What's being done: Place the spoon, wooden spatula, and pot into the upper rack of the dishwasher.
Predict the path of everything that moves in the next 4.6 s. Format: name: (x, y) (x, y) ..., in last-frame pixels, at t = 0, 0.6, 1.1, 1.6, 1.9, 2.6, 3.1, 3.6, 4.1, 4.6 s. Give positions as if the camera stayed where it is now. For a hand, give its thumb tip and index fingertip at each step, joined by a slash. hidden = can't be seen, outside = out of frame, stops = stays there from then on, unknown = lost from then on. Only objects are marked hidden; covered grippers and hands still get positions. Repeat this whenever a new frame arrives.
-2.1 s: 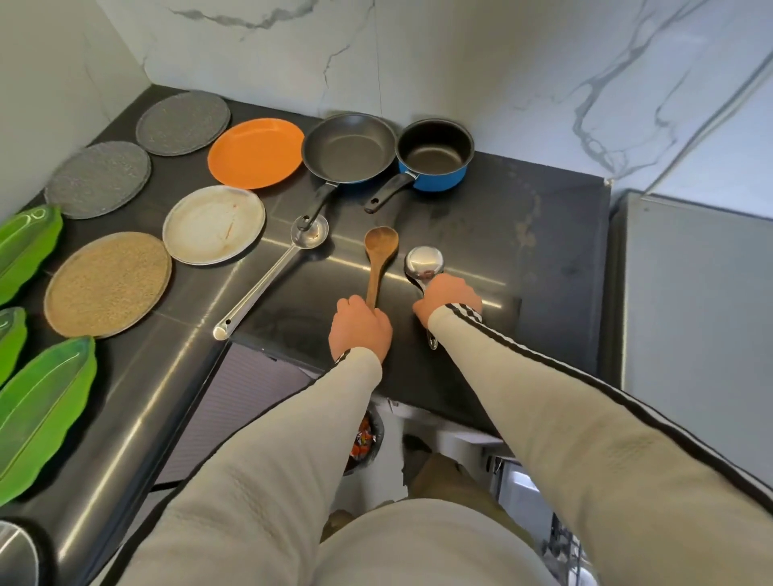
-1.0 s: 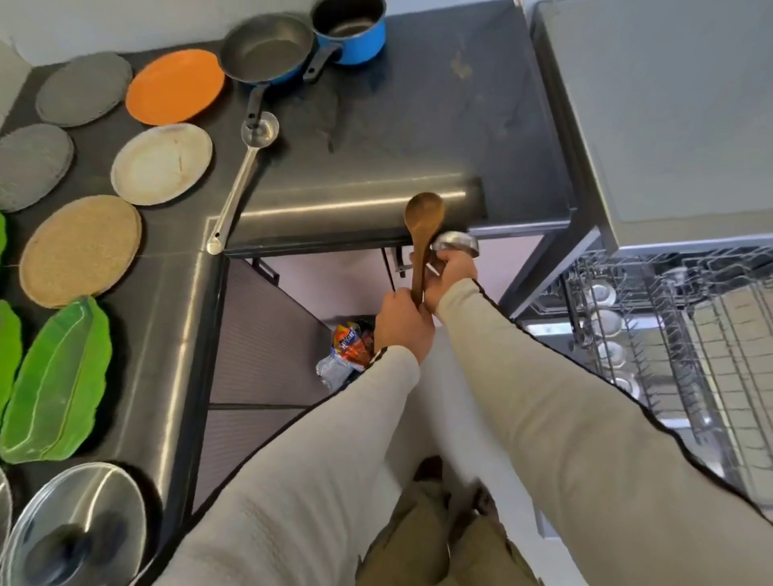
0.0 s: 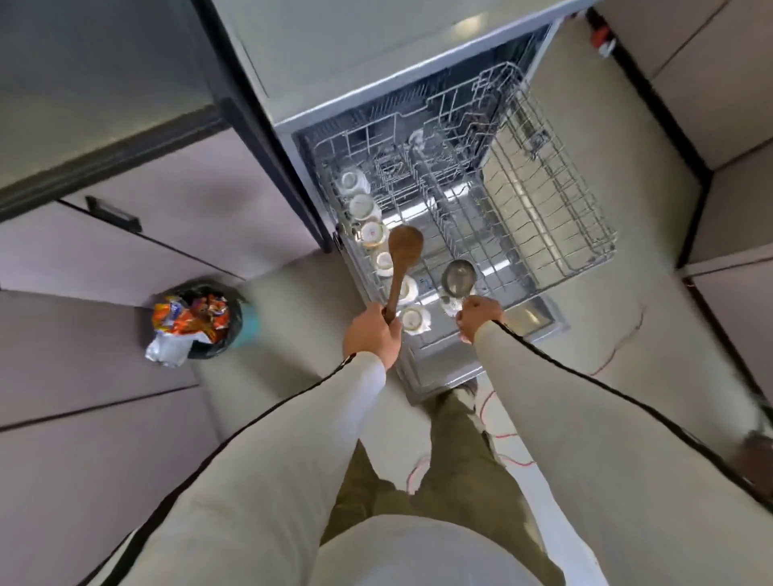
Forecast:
wooden spoon: (400, 268) (409, 228) (396, 206) (390, 211) (388, 213) (394, 213) (398, 220) stops
short steel ladle: (460, 290) (453, 237) (438, 230) (444, 236) (440, 241) (432, 241) stops
left hand: (399, 314)/(387, 316) (432, 251)/(423, 260) (419, 224)/(408, 231) (411, 227)/(400, 235) (404, 237)/(399, 236) (430, 270)/(424, 255) (411, 288)/(398, 262) (209, 275)/(179, 240) (8, 183)/outside outside
right hand: (465, 304)/(458, 308) (481, 242)/(465, 236) (459, 242)/(451, 232) (461, 247)/(455, 240) (458, 253)/(450, 244) (462, 260)/(444, 243) (428, 268)/(413, 256) (254, 254)/(249, 229) (2, 144)/outside outside

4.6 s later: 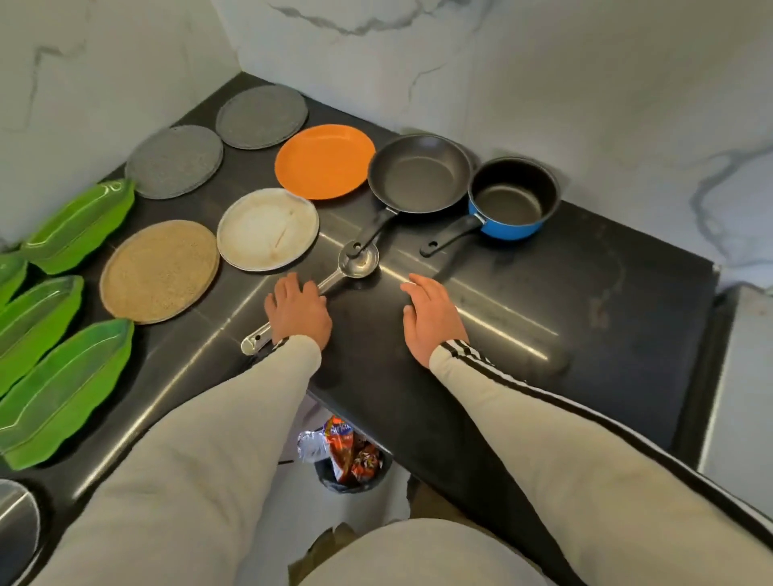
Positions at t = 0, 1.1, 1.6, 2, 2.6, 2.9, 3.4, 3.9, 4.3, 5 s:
long steel ladle: (321, 288) (362, 357) outside outside outside outside outside outside outside outside
blue saucepan: (512, 199) (517, 250) outside outside outside outside outside outside outside outside
left hand: (318, 295)/(308, 287) (350, 379)/(345, 377) outside outside outside outside outside outside outside outside
right hand: (409, 306)/(405, 283) (479, 361)/(473, 365) outside outside outside outside outside outside outside outside

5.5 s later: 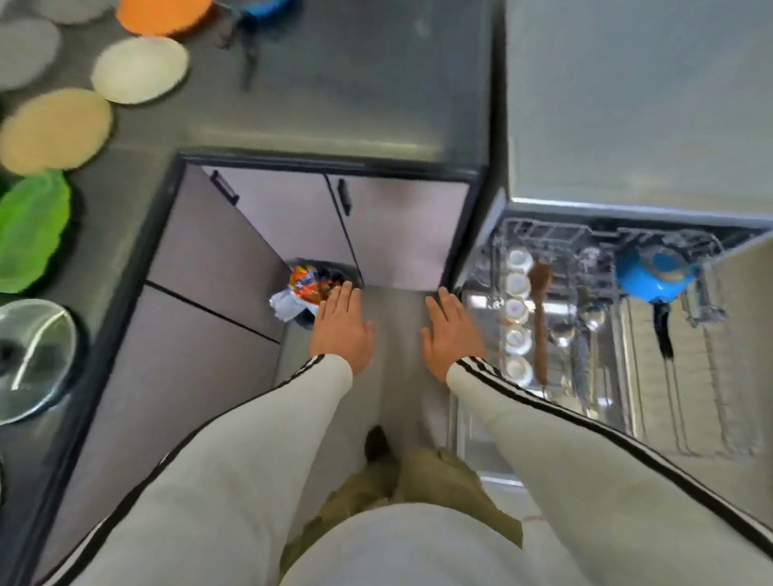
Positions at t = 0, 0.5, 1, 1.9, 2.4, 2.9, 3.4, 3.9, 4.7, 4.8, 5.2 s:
blue frying pan: (254, 6) (254, 6) outside (286, 41) (414, 161) (587, 325) (638, 332) (612, 332) (618, 340) (626, 215) (626, 215)
left hand: (367, 318)/(352, 286) (273, 182)/(251, 155) (237, 77)/(212, 70) (256, 112)/(233, 96) (364, 236)/(349, 199) (506, 368)/(505, 325) (575, 411)/(561, 373) (588, 418)/(569, 386) (572, 430)/(555, 393) (569, 431)/(554, 392) (546, 448)/(551, 436)
right hand: (426, 328)/(433, 296) (297, 159)/(296, 129) (217, 21)/(225, 43) (269, 74)/(268, 74) (396, 228)/(371, 251) (554, 406)/(539, 411) (670, 410)/(682, 411) (640, 409)/(655, 399) (647, 408)/(652, 398) (641, 418)/(645, 400) (649, 458)/(623, 437)

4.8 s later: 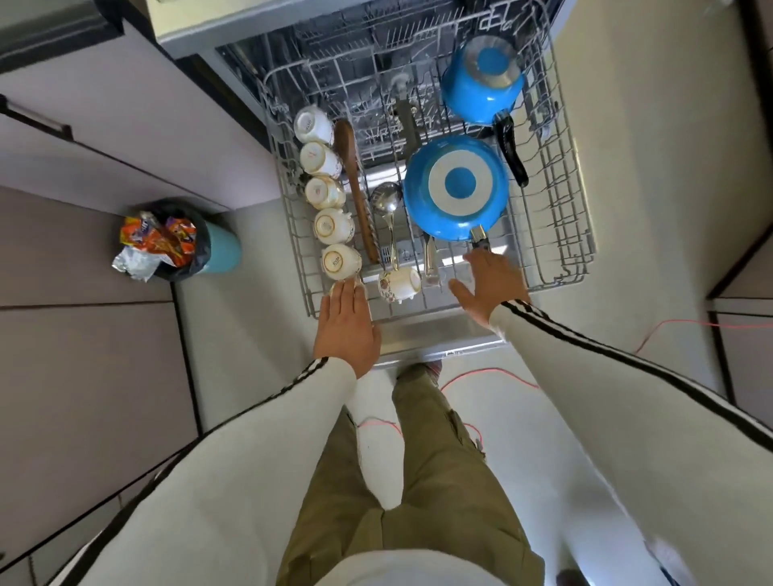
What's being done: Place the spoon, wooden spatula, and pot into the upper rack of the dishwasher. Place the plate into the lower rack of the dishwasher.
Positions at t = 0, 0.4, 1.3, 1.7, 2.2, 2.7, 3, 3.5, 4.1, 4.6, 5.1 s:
upper dishwasher rack: (429, 167) (428, 176) (412, 114) (407, 92) (400, 52) (402, 47) (400, 41) (392, 51) stops
lower dishwasher rack: hidden hidden hidden hidden (392, 117) (392, 117) (392, 117) (392, 117) (392, 117) (397, 134) (410, 177)
left hand: (375, 319)/(355, 282) (369, 341)/(377, 326) (348, 255)/(357, 239) (346, 228)/(354, 208) (360, 162)/(341, 130) (383, 147)/(354, 100) (378, 140)/(354, 87) (379, 168)/(363, 123) (388, 162)/(376, 122) (392, 186)/(385, 147) (411, 271)/(404, 233)
right hand: (453, 279)/(467, 255) (478, 316)/(455, 302) (459, 236)/(443, 224) (462, 213)/(444, 198) (423, 134)/(421, 99) (412, 135)/(426, 87) (408, 120)/(424, 72) (422, 137)/(428, 94) (411, 154)/(410, 120) (422, 177)/(413, 141) (441, 262)/(432, 230)

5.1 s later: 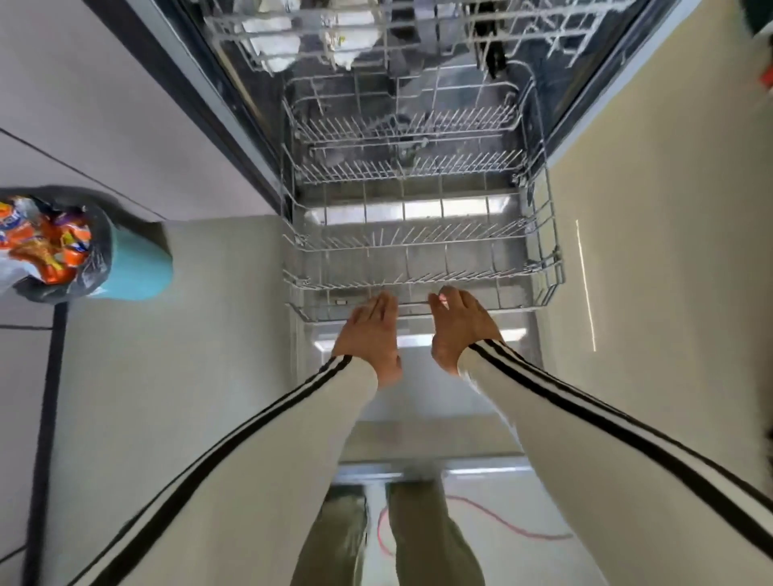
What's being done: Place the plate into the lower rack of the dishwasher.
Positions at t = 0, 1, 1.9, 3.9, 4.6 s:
lower dishwasher rack: (417, 199) (418, 285) stops
left hand: (393, 350)/(391, 290) (391, 459)/(376, 395) outside outside unknown
right hand: (442, 344)/(435, 292) (437, 459)/(435, 394) outside outside unknown

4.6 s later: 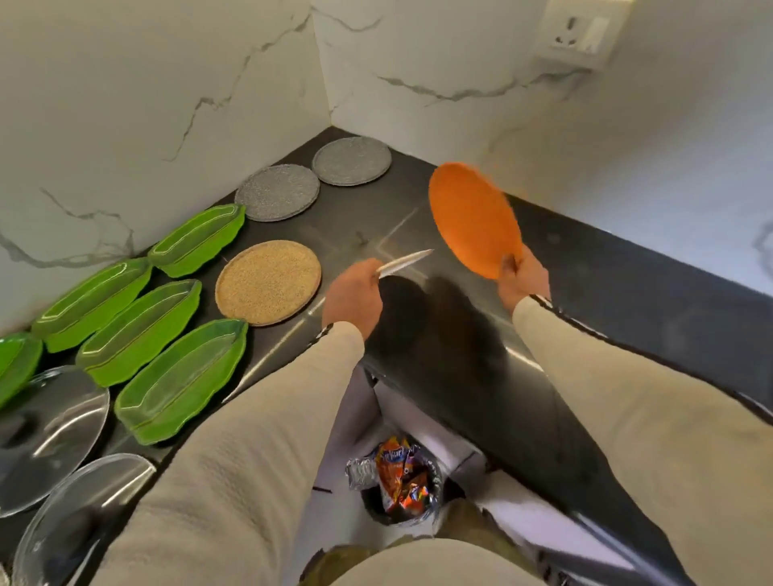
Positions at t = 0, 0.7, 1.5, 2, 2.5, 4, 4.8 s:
off-white plate: (396, 265) outside outside outside outside outside outside
orange plate: (475, 221) outside outside outside outside outside outside
left hand: (372, 272)/(379, 267) outside outside outside outside outside outside
right hand: (509, 257)/(509, 244) outside outside outside outside outside outside

